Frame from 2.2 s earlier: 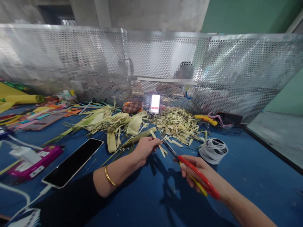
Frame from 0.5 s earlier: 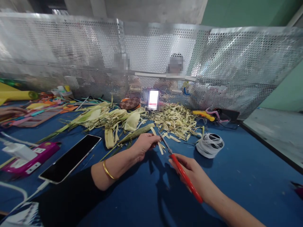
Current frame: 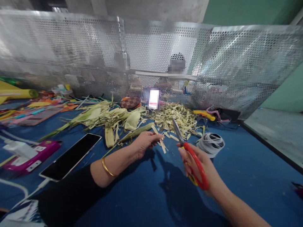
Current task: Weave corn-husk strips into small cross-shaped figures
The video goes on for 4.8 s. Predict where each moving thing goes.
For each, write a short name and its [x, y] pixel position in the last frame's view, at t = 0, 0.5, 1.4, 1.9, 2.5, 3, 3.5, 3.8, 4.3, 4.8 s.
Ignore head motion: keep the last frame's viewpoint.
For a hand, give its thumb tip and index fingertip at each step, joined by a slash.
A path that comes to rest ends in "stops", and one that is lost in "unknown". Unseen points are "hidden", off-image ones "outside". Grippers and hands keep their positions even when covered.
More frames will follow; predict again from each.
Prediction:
red and yellow scissors: [187, 151] [193, 148] [193, 152] [203, 152] [201, 154] [197, 159] stops
small woven corn-husk figure: [160, 139] [173, 149] [176, 151] [170, 145] [165, 138] [161, 133] [163, 136] [160, 133] [165, 138] [165, 138]
left hand: [165, 137]/[161, 140] [176, 149]/[174, 148] [179, 151]/[174, 150] [171, 145]/[170, 145] [166, 138]/[165, 137] [162, 133]/[159, 132] [164, 136]/[161, 135] [162, 133]/[158, 132] [166, 138]/[163, 137] [166, 138]/[164, 137]
right hand: [177, 149]/[177, 148] [179, 149]/[182, 140] [176, 149]/[183, 142] [192, 159]/[189, 145] [193, 159]/[187, 149] [188, 163]/[183, 158] [184, 160]/[181, 157] [184, 161]/[182, 160] [183, 159]/[184, 166] [184, 159]/[184, 160]

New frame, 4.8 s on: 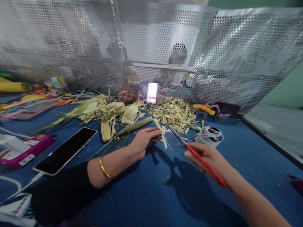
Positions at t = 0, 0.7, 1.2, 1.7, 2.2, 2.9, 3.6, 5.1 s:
red and yellow scissors: [193, 152] [196, 156] [194, 156] [195, 156] [196, 152] [201, 160] [196, 154] [184, 160]
small woven corn-husk figure: [162, 132] [164, 138] [165, 139] [165, 138] [166, 138] [156, 123] [159, 126] [159, 128]
left hand: [163, 132]/[161, 131] [166, 138]/[167, 141] [166, 138]/[165, 141] [165, 138]/[166, 140] [167, 135]/[166, 138] [157, 123]/[155, 119] [159, 125]/[158, 121] [161, 126]/[159, 126]
right hand: [181, 153]/[181, 154] [187, 159]/[182, 158] [183, 160]/[187, 164] [181, 161]/[181, 161] [184, 153]/[181, 148] [189, 165]/[183, 155] [185, 158]/[181, 146] [184, 160]/[179, 155]

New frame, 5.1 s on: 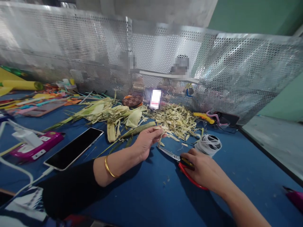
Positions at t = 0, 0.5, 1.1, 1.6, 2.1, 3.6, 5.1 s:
red and yellow scissors: [185, 165] [184, 171] stops
small woven corn-husk figure: [162, 132] [166, 135] [167, 143] [167, 144] [166, 143] [167, 142] [167, 146]
left hand: [165, 131]/[163, 130] [172, 135]/[170, 133] [174, 142]/[168, 146] [175, 143]/[167, 150] [173, 142]/[165, 145] [171, 136]/[166, 139] [173, 143]/[165, 146]
right hand: [185, 165]/[180, 160] [162, 141]/[162, 149] [165, 146]/[165, 155] [165, 148]/[165, 159] [165, 148]/[167, 156] [175, 140]/[168, 149] [168, 148]/[171, 156]

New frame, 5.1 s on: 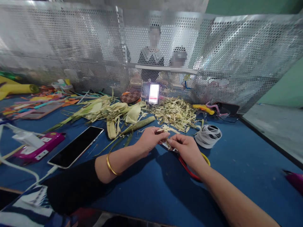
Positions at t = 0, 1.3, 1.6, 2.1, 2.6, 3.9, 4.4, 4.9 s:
small woven corn-husk figure: [167, 138] [166, 139] [167, 138] [166, 139] [165, 139] [167, 141] [168, 139] [171, 143]
left hand: [172, 135]/[165, 139] [172, 137]/[166, 138] [173, 138]/[166, 140] [172, 136]/[164, 137] [170, 136]/[164, 137] [170, 138]/[165, 141] [168, 136]/[165, 140] [173, 148]/[169, 152]
right hand: [168, 140]/[171, 148] [168, 139]/[171, 145] [172, 138]/[172, 141] [164, 142]/[169, 148] [163, 143]/[167, 149] [170, 144]/[174, 150] [170, 141]/[174, 149] [170, 138]/[173, 140]

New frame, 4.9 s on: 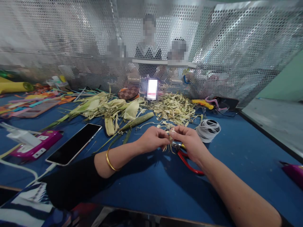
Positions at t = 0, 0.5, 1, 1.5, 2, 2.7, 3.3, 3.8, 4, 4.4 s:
red and yellow scissors: [184, 153] [184, 153] [184, 153] [183, 152] [157, 152] [180, 140] [178, 124] [173, 130] [176, 126] [171, 133]
small woven corn-husk figure: [169, 138] [167, 138] [171, 167] [161, 127] [161, 127] [161, 127] hidden hidden hidden hidden
wide pale corn husk leaf: [132, 110] [132, 110] [132, 110] [132, 110] [132, 110] [132, 110] [132, 110] [129, 107] [128, 105] [130, 98]
left hand: [171, 143]/[167, 147] [168, 142]/[165, 146] [156, 127]/[158, 127] [149, 115]/[151, 116] [139, 107]/[141, 107] [137, 108]/[140, 108] [135, 110]/[137, 110] unknown
right hand: [168, 133]/[171, 135] [169, 133]/[170, 136] [168, 153]/[171, 155] [193, 157]/[185, 146] [168, 158]/[157, 149] [180, 145]/[177, 140] [180, 127]/[180, 122] [175, 134]/[174, 128] [180, 130]/[179, 124] [179, 137]/[176, 132]

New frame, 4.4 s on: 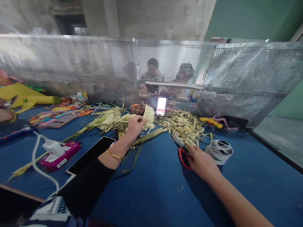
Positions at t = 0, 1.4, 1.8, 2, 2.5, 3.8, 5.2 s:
red and yellow scissors: [183, 151] [190, 148] stops
wide pale corn husk leaf: [148, 117] [185, 163] [186, 165] [196, 163] [198, 162] [182, 166] [178, 143]
left hand: [147, 121]/[146, 123] [173, 137]/[171, 140] [169, 133]/[168, 139] [164, 131]/[164, 136] [164, 133]/[161, 132] [168, 133]/[167, 136] [175, 147]/[174, 148]
right hand: [190, 155]/[187, 150] [178, 153]/[183, 163] [175, 157]/[183, 167] [183, 150]/[182, 158] [188, 148]/[185, 153] [173, 157]/[182, 166] [186, 145]/[184, 151]

